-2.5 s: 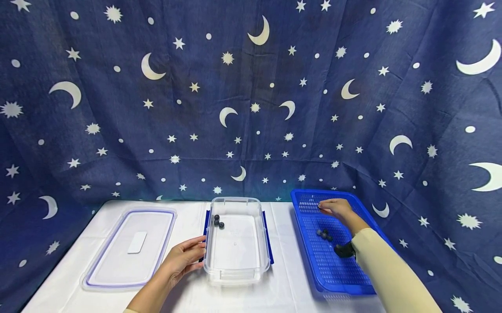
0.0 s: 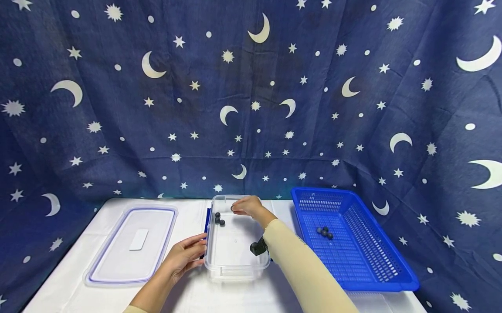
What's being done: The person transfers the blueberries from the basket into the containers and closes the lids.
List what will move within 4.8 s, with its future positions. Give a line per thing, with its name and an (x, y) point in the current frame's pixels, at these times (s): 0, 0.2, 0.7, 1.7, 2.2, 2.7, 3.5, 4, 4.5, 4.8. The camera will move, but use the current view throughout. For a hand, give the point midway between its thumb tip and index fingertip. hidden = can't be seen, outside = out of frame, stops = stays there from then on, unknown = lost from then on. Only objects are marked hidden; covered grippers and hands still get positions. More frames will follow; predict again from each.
blueberry: (232, 209) (230, 212) (228, 220) (238, 221) stops
right hand: (234, 208) (232, 212) (230, 220) (278, 191) (322, 197) (335, 222) (328, 231) stops

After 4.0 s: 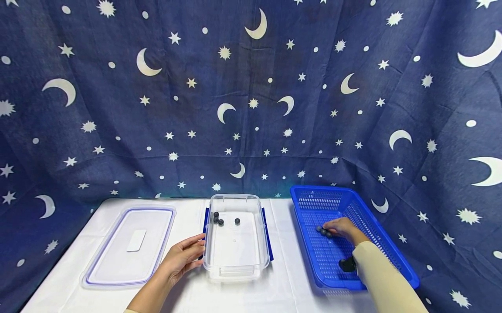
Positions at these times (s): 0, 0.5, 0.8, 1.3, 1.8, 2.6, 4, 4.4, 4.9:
blueberry: (324, 228) (324, 227) (325, 227) (327, 220) (326, 213) (313, 197) hidden hidden hidden
right hand: (327, 230) (327, 230) (328, 228) (330, 221) (327, 214) (315, 197) (279, 188) (267, 189) (255, 194)

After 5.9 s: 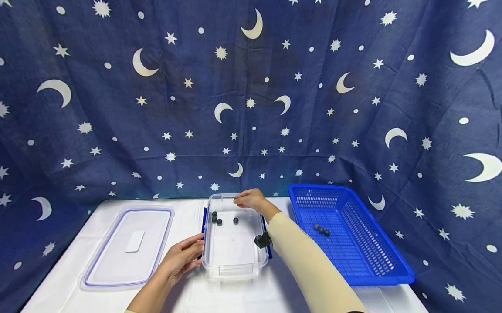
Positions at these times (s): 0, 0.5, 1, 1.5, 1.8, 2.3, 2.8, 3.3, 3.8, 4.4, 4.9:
blueberry: (235, 201) (230, 209) (225, 217) (220, 213) stops
blueberry: (327, 233) (327, 233) (327, 233) (327, 233) (327, 233) (327, 233) (327, 233) (326, 233) (326, 233) (331, 230) (327, 217)
right hand: (235, 201) (230, 208) (226, 214) (249, 185) (292, 184) (329, 217) (333, 233) (329, 237) (329, 238) (333, 232) (329, 218)

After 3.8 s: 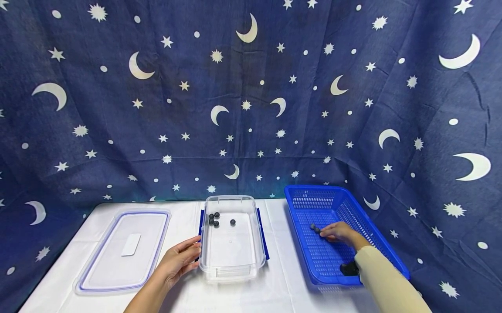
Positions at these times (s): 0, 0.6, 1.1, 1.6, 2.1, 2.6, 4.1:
blueberry: (322, 233) (327, 230) (323, 218) (309, 206) hidden hidden hidden
right hand: (325, 238) (329, 232) (325, 218) (310, 206) (297, 198) (287, 195) (258, 199)

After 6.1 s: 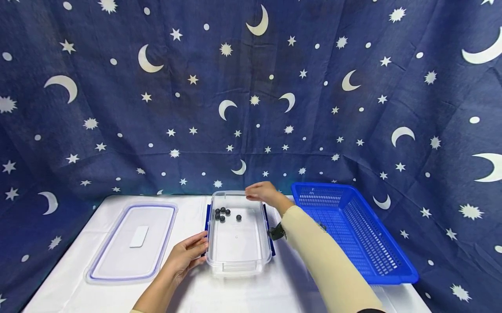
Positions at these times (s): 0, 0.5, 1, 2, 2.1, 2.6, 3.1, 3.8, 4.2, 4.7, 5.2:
blueberry: (324, 227) (324, 227) (324, 227) (323, 228) (323, 228) (326, 224) (317, 209) hidden hidden hidden hidden
right hand: (249, 193) (318, 200) (329, 224) (327, 231) (327, 232) (329, 226) (318, 209) (301, 196) (294, 193) (277, 192) (264, 193)

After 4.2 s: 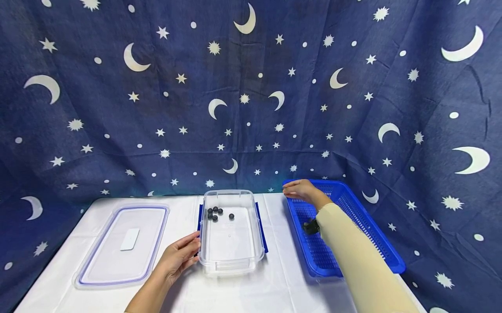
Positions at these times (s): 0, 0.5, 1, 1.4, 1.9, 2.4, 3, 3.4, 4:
blueberry: hidden hidden hidden hidden (235, 194) (228, 201) (219, 215) stops
right hand: (285, 191) (269, 190) (256, 192) (247, 193) (237, 194) (229, 202) (226, 210) (250, 186) unknown

